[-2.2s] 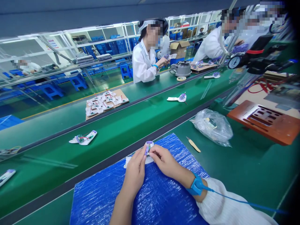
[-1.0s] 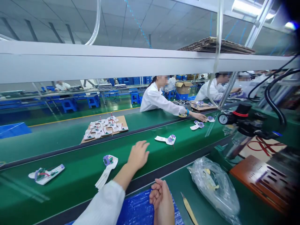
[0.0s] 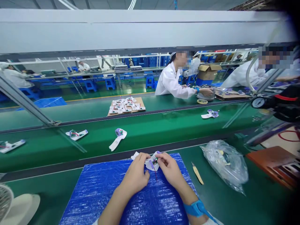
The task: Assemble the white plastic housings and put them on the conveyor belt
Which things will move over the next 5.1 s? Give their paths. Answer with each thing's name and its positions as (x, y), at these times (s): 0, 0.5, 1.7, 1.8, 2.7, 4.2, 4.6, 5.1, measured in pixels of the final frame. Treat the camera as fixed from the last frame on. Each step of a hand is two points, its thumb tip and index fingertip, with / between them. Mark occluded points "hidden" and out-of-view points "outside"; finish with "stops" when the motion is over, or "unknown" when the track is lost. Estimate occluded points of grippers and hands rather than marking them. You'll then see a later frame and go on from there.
white plastic housing with purple trim: (150, 161) (145, 157) (152, 161) (152, 161) (149, 162) (123, 128) stops
white plastic housing with purple trim: (210, 114) (210, 114) (210, 114) (210, 114) (210, 114) (210, 114) (177, 128) (158, 159)
left hand: (146, 170)/(151, 158) (146, 156)/(150, 155) (149, 158)/(147, 153) (149, 158)/(147, 154) (149, 159)/(152, 156) (171, 126)/(169, 118) (157, 143)/(160, 135) (161, 172)/(164, 155)
right hand: (157, 159)/(154, 157) (153, 159)/(153, 161) (201, 149)/(204, 146) (172, 151)/(170, 145) (154, 160)/(153, 165) (174, 150)/(171, 149) (184, 149)/(181, 146) (165, 159)/(162, 159)

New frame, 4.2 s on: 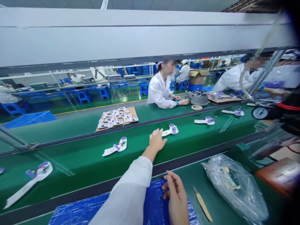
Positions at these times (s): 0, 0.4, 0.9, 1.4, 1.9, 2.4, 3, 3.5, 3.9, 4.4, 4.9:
white plastic housing with purple trim: (171, 130) (163, 160) (143, 218) (139, 211) (134, 220) (129, 223) (129, 222) (132, 221) (132, 217) (120, 220) (50, 178)
left hand: (166, 140)/(163, 130) (150, 166)/(154, 154) (155, 213)/(158, 186) (150, 193)/(150, 180) (150, 199)/(150, 181) (148, 193)/(151, 178) (147, 193)/(153, 179) (148, 194)/(155, 180) (147, 192)/(151, 177) (139, 190)/(140, 174) (115, 185)/(114, 172)
right hand: (171, 176)/(167, 172) (183, 175)/(179, 169) (160, 192)/(157, 191) (156, 189)/(155, 190) (153, 193)/(152, 197) (151, 193)/(151, 197) (154, 194)/(152, 200) (154, 193)/(152, 200) (153, 190)/(152, 198) (152, 187)/(151, 192) (129, 148)/(130, 147)

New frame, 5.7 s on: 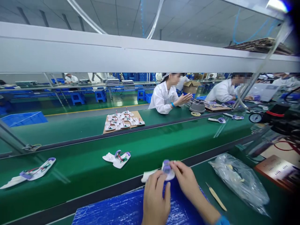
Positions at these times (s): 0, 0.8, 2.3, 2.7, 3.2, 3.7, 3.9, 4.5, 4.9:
white plastic housing with purple trim: (160, 172) (188, 187) (195, 192) (192, 191) (156, 162) (103, 167) stops
left hand: (166, 185)/(168, 176) (167, 181)/(165, 173) (170, 183)/(173, 176) (170, 184)/(172, 175) (159, 179)/(156, 167) (165, 180)/(168, 177) (161, 179)/(162, 176) (141, 161)/(137, 156) (169, 176)/(169, 174)
right hand: (171, 163)/(168, 166) (176, 177)/(173, 182) (174, 184)/(173, 191) (174, 183)/(173, 189) (154, 150)/(155, 151) (186, 151)/(187, 156) (185, 157)/(187, 162) (186, 157)/(189, 164) (184, 154)/(184, 159)

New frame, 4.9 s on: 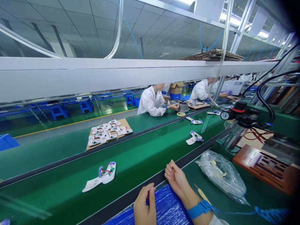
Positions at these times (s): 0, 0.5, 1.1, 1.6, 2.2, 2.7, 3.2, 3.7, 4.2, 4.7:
white plastic housing with purple trim: (194, 137) (194, 137) (173, 144) (141, 200) (152, 187) (150, 199) (151, 200) (155, 197) (154, 196) (158, 196)
left hand: (154, 189)/(155, 186) (145, 187)/(146, 183) (141, 185)/(145, 181) (149, 194)/(151, 192) (156, 197)/(152, 181) (154, 191)/(145, 187) (146, 187)/(145, 187) (149, 188)/(143, 181) (147, 186)/(140, 179) (154, 191)/(150, 178)
right hand: (169, 160)/(170, 165) (172, 151)/(171, 151) (180, 140)/(183, 141) (157, 184)/(162, 189) (157, 189)/(151, 186) (157, 190)/(153, 190) (158, 204)/(155, 207) (157, 206)/(153, 202) (160, 203)/(154, 197) (158, 192)/(158, 195)

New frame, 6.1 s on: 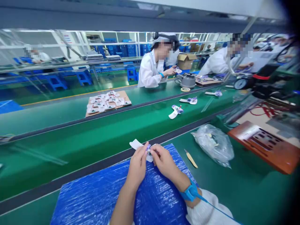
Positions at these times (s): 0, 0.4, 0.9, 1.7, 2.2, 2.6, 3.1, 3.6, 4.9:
white plastic housing with purple trim: (145, 150) (152, 148) (143, 143) (97, 130) stops
white plastic housing with purple trim: (176, 111) (176, 111) (176, 111) (157, 115) (145, 145) (148, 147) (155, 149) (157, 147) (124, 123)
left hand: (147, 151)/(149, 142) (149, 151)/(150, 143) (143, 150)/(140, 139) (138, 148)/(138, 140) (149, 154)/(154, 145) (149, 154)/(146, 147) (147, 150)/(143, 141) (150, 152)/(152, 143) (134, 149)/(131, 139)
right hand: (151, 150)/(150, 154) (152, 150)/(151, 154) (147, 143)/(148, 147) (163, 115)/(165, 115) (152, 149)/(155, 151) (155, 148)/(151, 142) (153, 151)/(152, 152) (154, 151)/(152, 155) (133, 122)/(132, 124)

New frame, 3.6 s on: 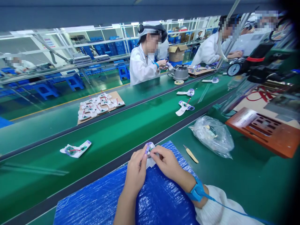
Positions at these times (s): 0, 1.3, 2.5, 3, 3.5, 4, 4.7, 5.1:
white plastic housing with purple trim: (150, 154) (108, 132) (84, 148) stops
white plastic housing with purple trim: (185, 108) (185, 108) (145, 152) (146, 156) (150, 157) (152, 155) (146, 155) (117, 128)
left hand: (147, 155)/(148, 145) (128, 155)/(125, 144) (153, 158)/(154, 151) (150, 152)/(148, 146) (150, 154)/(151, 144) (152, 155)/(154, 144) (151, 157)/(153, 145) (134, 153)/(124, 141)
right hand: (151, 154)/(150, 158) (126, 125)/(126, 127) (163, 147)/(163, 136) (156, 158)/(152, 160) (155, 157)/(155, 157) (157, 153)/(157, 157) (155, 153)/(156, 156) (129, 120)/(130, 121)

